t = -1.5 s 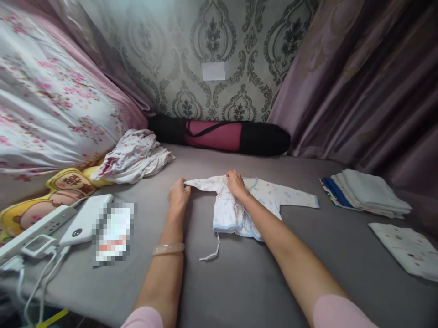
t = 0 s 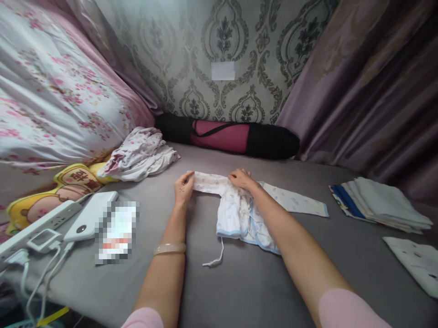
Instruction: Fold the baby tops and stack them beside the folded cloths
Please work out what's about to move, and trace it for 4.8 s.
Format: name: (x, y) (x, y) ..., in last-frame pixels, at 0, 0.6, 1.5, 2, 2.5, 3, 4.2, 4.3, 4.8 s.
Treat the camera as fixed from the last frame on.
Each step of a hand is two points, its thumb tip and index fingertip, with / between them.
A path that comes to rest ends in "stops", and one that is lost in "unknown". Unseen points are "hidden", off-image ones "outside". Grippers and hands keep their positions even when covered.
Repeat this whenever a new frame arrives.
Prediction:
left hand: (193, 179)/(194, 173) (190, 186)/(195, 175) (190, 185)/(190, 183) (234, 180)/(232, 175) (206, 183)/(203, 176) (202, 183)/(199, 174) (244, 224)/(243, 225) (244, 223)/(244, 223) (255, 219)/(257, 220)
right hand: (231, 177)/(229, 180) (231, 176)/(230, 175) (224, 186)/(229, 178) (224, 192)/(228, 178) unknown

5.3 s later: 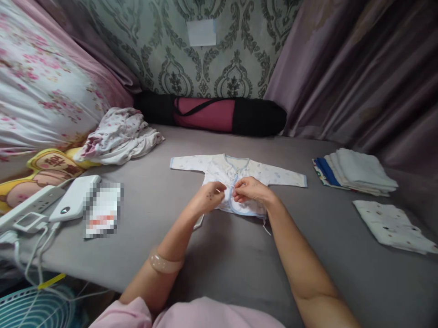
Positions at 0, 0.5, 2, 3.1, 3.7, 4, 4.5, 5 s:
left hand: (221, 196)/(225, 194) (207, 198)/(199, 199) (211, 176)/(216, 176) (219, 183)/(221, 173) (227, 173)/(234, 171) (238, 175)/(236, 178) (234, 173)/(233, 176) (235, 177)/(233, 180)
right hand: (234, 193)/(234, 190) (233, 198)/(231, 194) (235, 198)/(233, 200) (237, 170)/(237, 170) (242, 169)/(237, 169) (245, 171)/(241, 171) (243, 166)/(241, 166) (243, 166)/(239, 165)

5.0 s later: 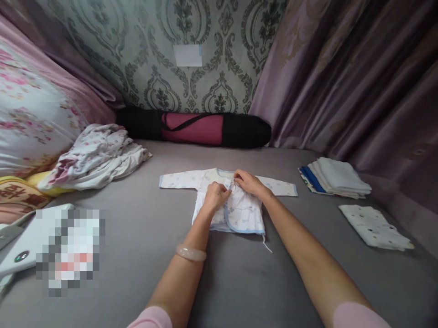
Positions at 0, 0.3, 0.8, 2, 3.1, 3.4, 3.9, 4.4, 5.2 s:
left hand: (229, 192)/(227, 194) (228, 194)/(229, 195) (224, 194)/(225, 192) (221, 193)/(223, 188) (233, 224)/(235, 207) (241, 192)/(244, 190) (242, 183)/(249, 176) (248, 187)/(251, 181) (236, 182)/(238, 175)
right hand: (236, 180)/(232, 178) (236, 183)/(225, 180) (235, 183)/(230, 182) (268, 211)/(266, 212) (271, 238)/(265, 237) (260, 213)/(259, 218) (240, 196)/(242, 185) (232, 223)/(232, 202) (239, 291)/(228, 269)

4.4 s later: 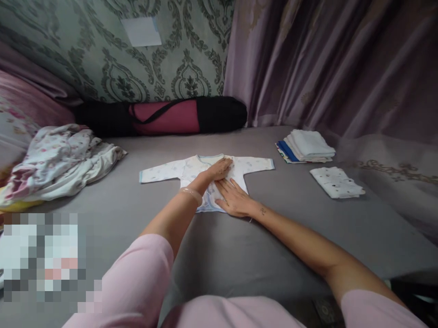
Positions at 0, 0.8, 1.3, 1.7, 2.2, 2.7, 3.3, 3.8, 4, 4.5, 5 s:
left hand: (230, 168)/(233, 162) (216, 165)/(218, 158) (184, 208)/(181, 200) (182, 210)/(186, 208) (196, 171)/(202, 167) (205, 175)/(206, 164) (211, 185)/(216, 180) (220, 189)/(222, 189) (224, 180)/(227, 176) (221, 164)/(221, 162) (217, 161)/(216, 162)
right hand: (216, 202)/(215, 183) (223, 254)/(214, 240) (201, 189)/(199, 184) (213, 175)/(209, 175) (187, 204)/(187, 188) unknown

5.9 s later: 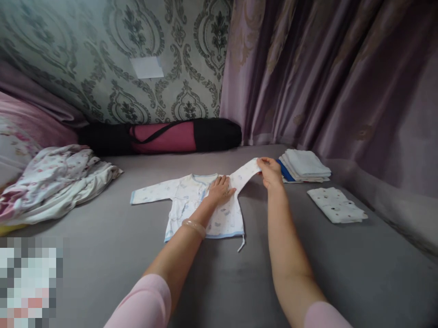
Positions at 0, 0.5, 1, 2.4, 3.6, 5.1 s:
left hand: (234, 189)/(230, 178) (217, 182)/(220, 180) (199, 178)/(197, 176) (195, 187)/(199, 183) (142, 193)/(138, 196) (138, 174)/(137, 176)
right hand: (257, 160)/(258, 158) (221, 166)/(224, 162) (218, 173)/(218, 166) unknown

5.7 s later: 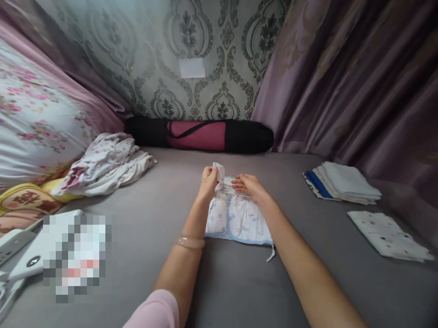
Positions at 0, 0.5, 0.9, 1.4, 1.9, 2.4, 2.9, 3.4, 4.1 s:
left hand: (217, 165)/(217, 170) (208, 173)/(211, 171) (210, 188)/(213, 176) (223, 186)/(225, 179) (227, 188)/(217, 179) (227, 188)/(216, 179) (231, 201)/(230, 189) (241, 226)/(241, 208) (220, 250)/(227, 233)
right hand: (239, 175)/(234, 178) (238, 181)/(236, 182) (243, 185)/(244, 178) (227, 190)/(224, 181) (232, 189)/(236, 180) (234, 189)/(242, 182) (251, 195)/(249, 185) (249, 229)/(243, 212) (274, 295)/(258, 262)

